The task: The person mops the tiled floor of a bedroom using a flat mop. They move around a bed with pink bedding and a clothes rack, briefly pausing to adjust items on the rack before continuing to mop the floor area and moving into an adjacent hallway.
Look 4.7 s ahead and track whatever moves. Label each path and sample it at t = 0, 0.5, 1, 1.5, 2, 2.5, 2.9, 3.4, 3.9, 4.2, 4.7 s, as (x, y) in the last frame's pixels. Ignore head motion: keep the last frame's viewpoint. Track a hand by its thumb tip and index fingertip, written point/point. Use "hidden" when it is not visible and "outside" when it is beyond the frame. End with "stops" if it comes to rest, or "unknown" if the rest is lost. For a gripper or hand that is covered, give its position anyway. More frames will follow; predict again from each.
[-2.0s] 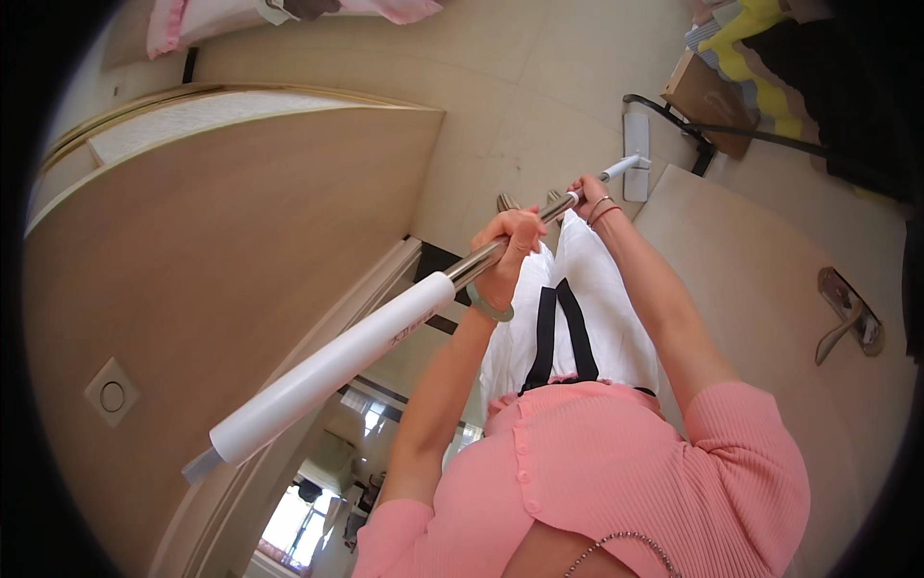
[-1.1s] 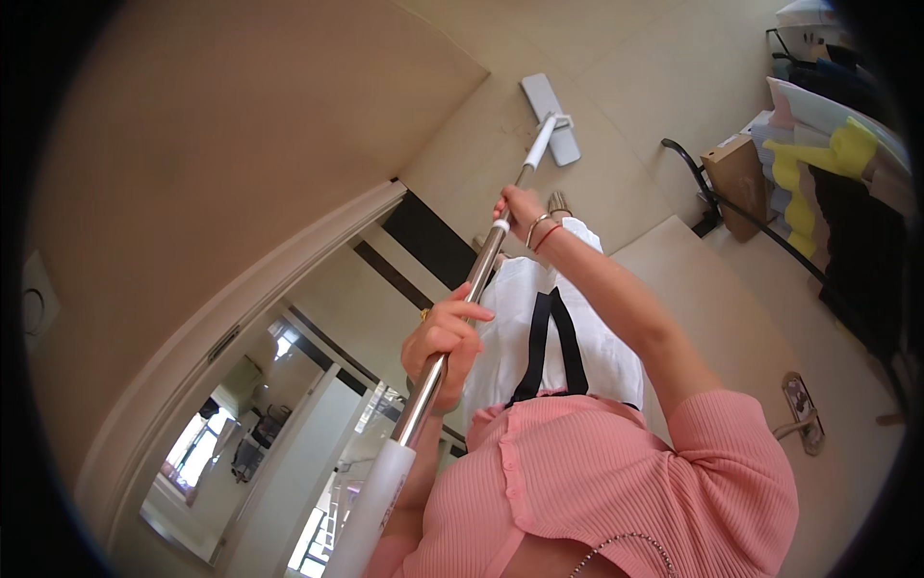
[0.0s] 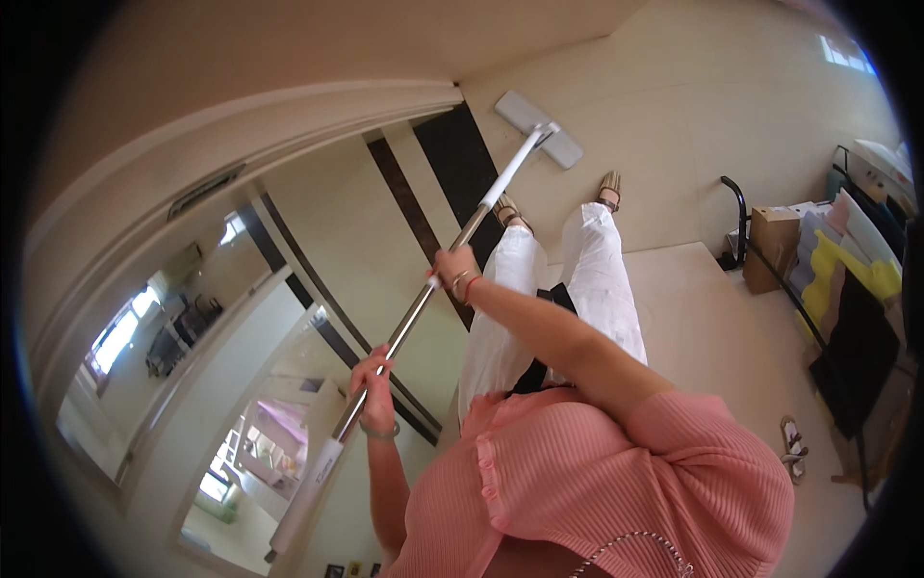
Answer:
white flat mop with steel handle: (435, 282) (620, 161) (444, 271) (460, 259) (605, 178) (431, 294) (507, 256) (720, 136) (611, 199) (513, 239) (394, 285)
left hand: (371, 369)/(380, 359) (585, 224)/(578, 234) (398, 362)/(395, 369) (407, 356)/(405, 360) (566, 258)/(557, 264) (389, 381)/(385, 386) (459, 367)/(451, 368) (726, 193)/(718, 203) (585, 281)/(577, 290) (459, 318)/(448, 325) (350, 364)/(342, 370)
right hand: (444, 247)/(442, 255) (616, 143)/(617, 143) (456, 239)/(451, 249) (465, 231)/(462, 238) (601, 159)/(601, 160) (445, 259)/(440, 266) (508, 224)/(505, 232) (695, 118)/(695, 120) (600, 176)/(597, 182) (523, 209)/(519, 214) (415, 250)/(414, 256)

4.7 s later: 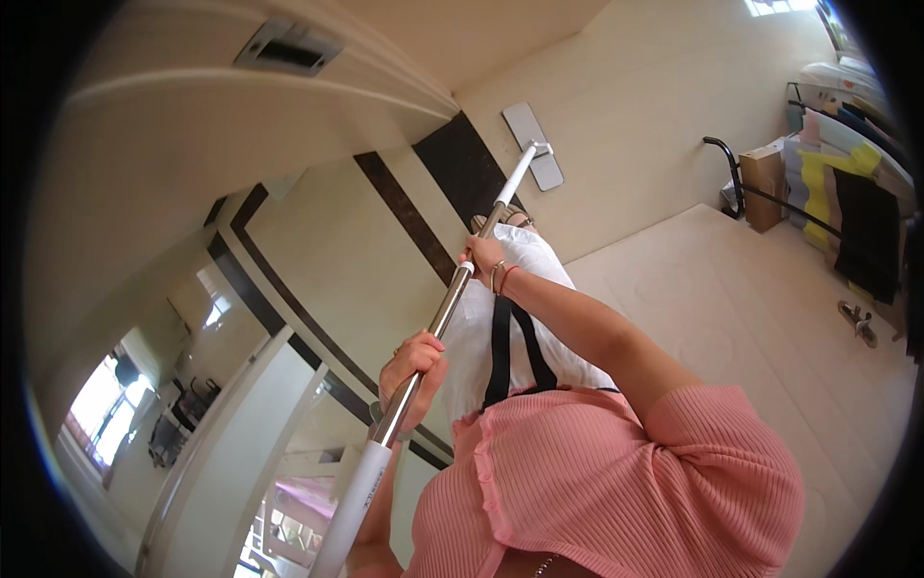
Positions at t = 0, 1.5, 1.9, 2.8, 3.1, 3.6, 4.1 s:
white flat mop with steel handle: (466, 267) (357, 407) (365, 433) (387, 469) (390, 476) (437, 498) (473, 516)
left hand: (445, 362)/(435, 373) (357, 467)/(353, 475) (368, 486)/(366, 492) (387, 511)/(390, 516) (389, 519)/(393, 520) (442, 534)/(442, 537) (466, 545)/(469, 549)
right hand: (466, 242)/(466, 248) (371, 374)/(372, 379) (378, 404)/(380, 407) (401, 444)/(402, 446) (403, 447)/(404, 448) (445, 467)/(445, 468) (486, 492)/(484, 493)

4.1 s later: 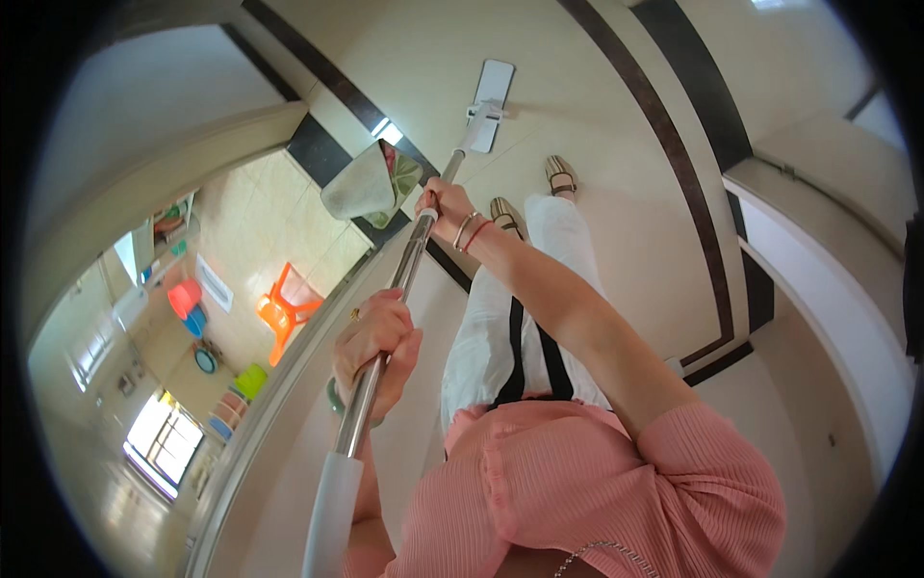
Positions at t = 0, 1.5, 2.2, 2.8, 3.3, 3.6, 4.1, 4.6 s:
white flat mop with steel handle: (429, 214) (232, 228) (219, 213) (213, 208) (204, 240) (215, 247) (215, 272) (244, 256)
left hand: (411, 329)/(392, 347) (186, 283)/(191, 294) (176, 236)/(172, 248) (164, 226)/(162, 239) (163, 268)/(165, 277) (176, 271)/(177, 280) (185, 317)/(195, 315) (211, 290)/(210, 296)
right hand: (424, 185)/(429, 193) (272, 212)/(272, 212) (260, 203)/(259, 203) (258, 198)/(255, 192) (241, 227)/(242, 222) (249, 234)/(250, 227) (242, 255)/(245, 250) (276, 241)/(277, 240)

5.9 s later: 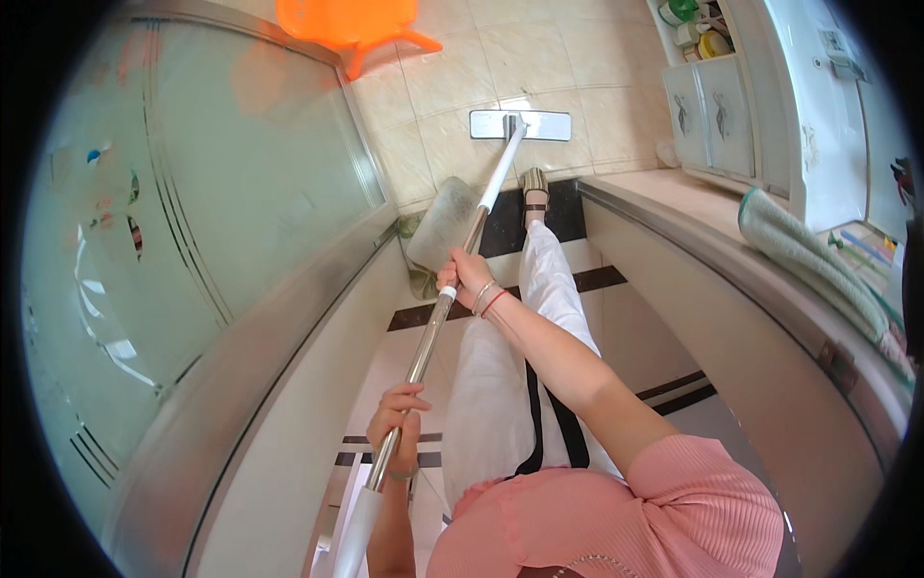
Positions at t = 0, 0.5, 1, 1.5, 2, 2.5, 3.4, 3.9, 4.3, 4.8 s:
white flat mop with steel handle: (448, 292) (511, 25) (493, 73) outside outside outside outside outside outside outside
left hand: (420, 410)/(413, 423) (488, 71)/(484, 81) (467, 103)/(449, 132) outside outside outside outside unknown
right hand: (450, 247)/(457, 257) (500, 25)/(506, 32) (479, 76)/(482, 86) outside outside outside (575, 14)/(574, 18) outside outside outside

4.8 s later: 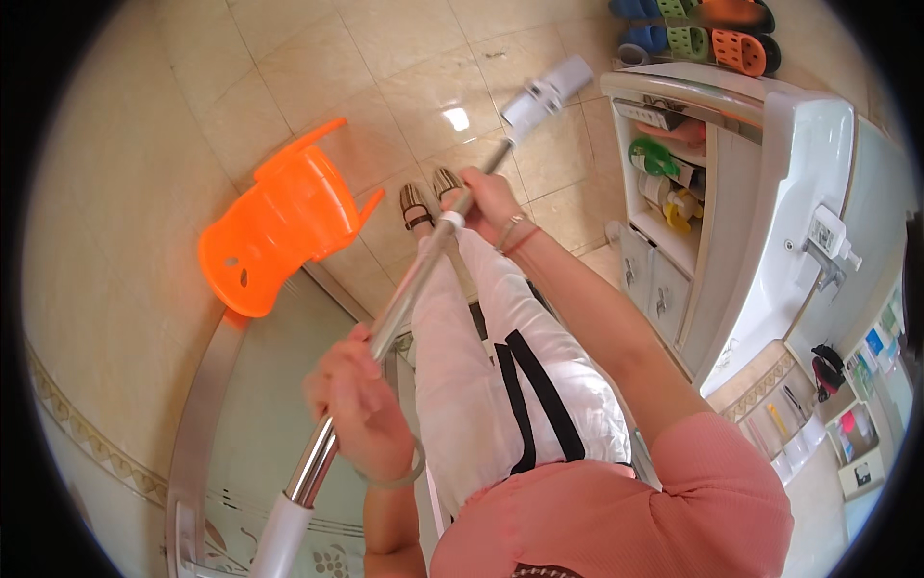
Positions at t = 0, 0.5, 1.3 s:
white flat mop with steel handle: (452, 220) (486, 190) (554, 99)
left hand: (342, 371)/(354, 397) (408, 370)/(416, 379) (516, 220)/(515, 239)
right hand: (463, 171)/(463, 183) (487, 137)/(488, 151) (544, 67)/(547, 77)

